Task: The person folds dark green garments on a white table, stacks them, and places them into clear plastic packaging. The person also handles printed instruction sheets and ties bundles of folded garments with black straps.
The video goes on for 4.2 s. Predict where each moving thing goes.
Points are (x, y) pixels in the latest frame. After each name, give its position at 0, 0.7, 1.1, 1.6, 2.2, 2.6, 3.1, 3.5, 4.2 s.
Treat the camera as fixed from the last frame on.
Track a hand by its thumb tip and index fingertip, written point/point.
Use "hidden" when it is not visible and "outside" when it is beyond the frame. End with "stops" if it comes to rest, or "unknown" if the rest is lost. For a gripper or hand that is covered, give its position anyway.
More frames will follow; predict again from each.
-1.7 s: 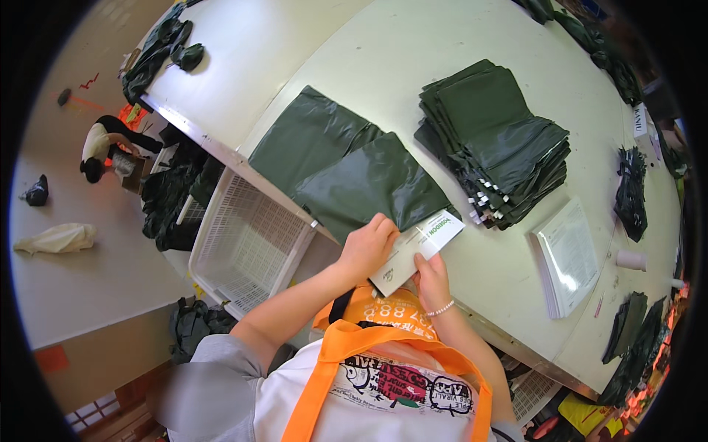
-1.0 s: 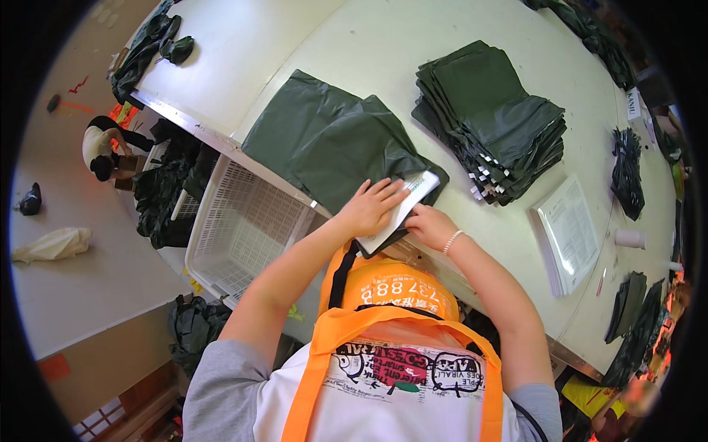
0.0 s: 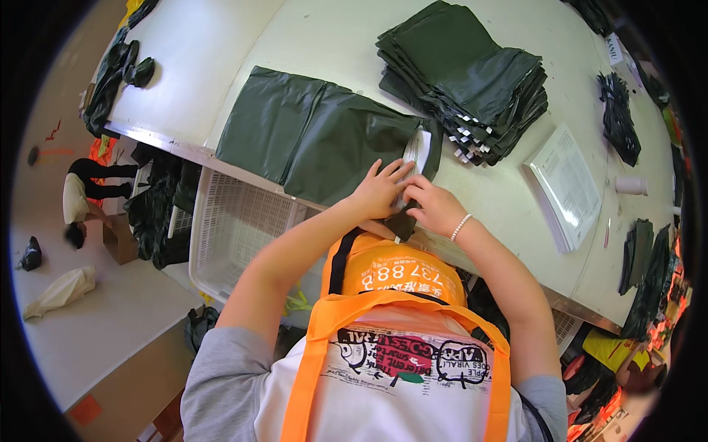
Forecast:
dark green zip pouch: (356, 152) (364, 178) (379, 179) (396, 110) (334, 143) (335, 154) (440, 50) (541, 68) (536, 60)
dark green zip pouch: (269, 122) (269, 122) (269, 122) (269, 122) (269, 122) (317, 78) hidden hidden hidden
printed instruction sheet: (414, 160) (407, 209) (412, 168) (462, 116) (356, 144) (365, 148) (499, 72) (561, 85) (556, 80)
dark green zip pouch: (465, 62) (465, 62) (465, 62) (465, 62) (465, 62) (465, 62) (465, 63) (465, 63) (449, 65)
left hand: (395, 205)/(412, 179) (412, 195)/(425, 168) (343, 143)/(346, 125) (331, 170)/(316, 150) (281, 127)/(256, 125) (301, 121)/(294, 128) (266, 58)/(304, 55) (417, 102)/(421, 117) (421, 103)/(422, 107)
right hand: (409, 209)/(412, 200) (412, 194)/(420, 178) (424, 198)/(433, 193) (476, 121)/(470, 114) (377, 152)/(387, 168) (380, 157)/(385, 150) (513, 88)/(510, 81) (558, 93)/(559, 95) (524, 90)/(516, 101)

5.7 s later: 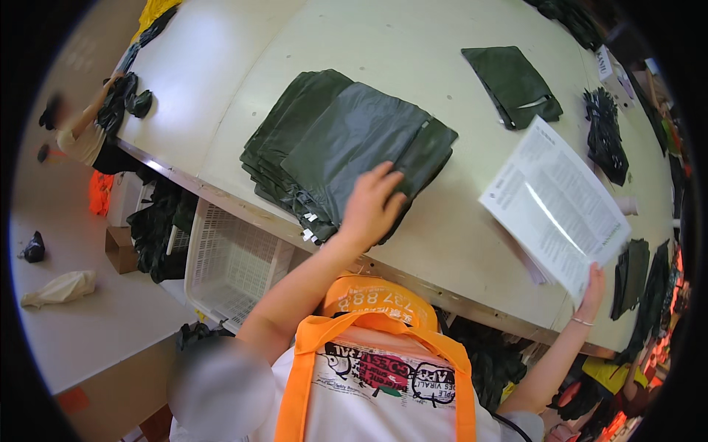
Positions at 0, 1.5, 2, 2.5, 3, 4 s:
stack of dark green pouches: (332, 157) (304, 156) stops
dark green zip pouch: (363, 149) (349, 134) (338, 146) (337, 148) (344, 155) (347, 156)
printed instruction sheet: (555, 208) (444, 209) (410, 197) (398, 188) (384, 190) (404, 177)
left hand: (401, 197)/(398, 176) (349, 166)/(344, 162) (369, 186)/(363, 181) (373, 184)/(368, 181) (377, 198)/(403, 170) (391, 207)/(409, 185)
right hand: (595, 263)/(590, 256) (515, 234)/(505, 228) (433, 208)/(434, 194) (408, 192)/(407, 183) (397, 196)/(392, 186) (435, 208)/(436, 196)

